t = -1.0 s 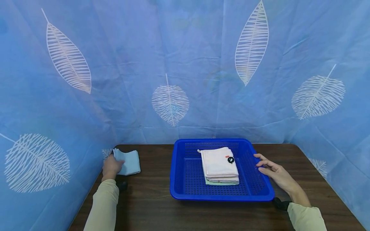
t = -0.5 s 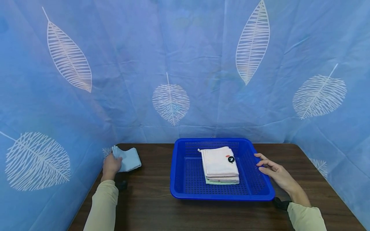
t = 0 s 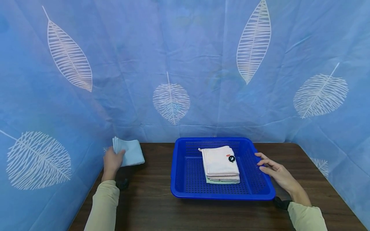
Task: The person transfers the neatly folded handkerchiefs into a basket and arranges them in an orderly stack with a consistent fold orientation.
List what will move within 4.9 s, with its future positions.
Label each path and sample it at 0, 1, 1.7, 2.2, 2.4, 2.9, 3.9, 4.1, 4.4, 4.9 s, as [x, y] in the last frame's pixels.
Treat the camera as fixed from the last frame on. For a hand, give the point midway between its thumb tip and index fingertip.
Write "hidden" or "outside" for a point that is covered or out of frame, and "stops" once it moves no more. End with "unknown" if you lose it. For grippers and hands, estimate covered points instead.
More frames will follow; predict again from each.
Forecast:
folded light blue handkerchief: [130, 153] [140, 144] [152, 143] [162, 141] [165, 140] [174, 140] [199, 138] [201, 138] [204, 137] [215, 138]
left hand: [123, 149] [136, 139] [149, 138] [159, 135] [163, 133] [173, 131] [197, 129] [200, 129] [204, 128] [212, 129]

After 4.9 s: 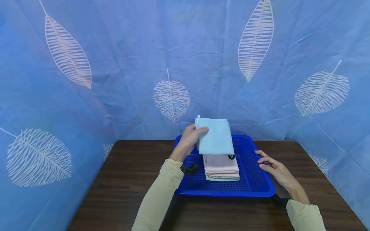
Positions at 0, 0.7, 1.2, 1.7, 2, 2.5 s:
folded light blue handkerchief: [215, 136] [222, 144] [222, 149] [221, 150] [222, 153] [222, 154]
left hand: [212, 127] [215, 135] [214, 138] [215, 142] [217, 145] [215, 147]

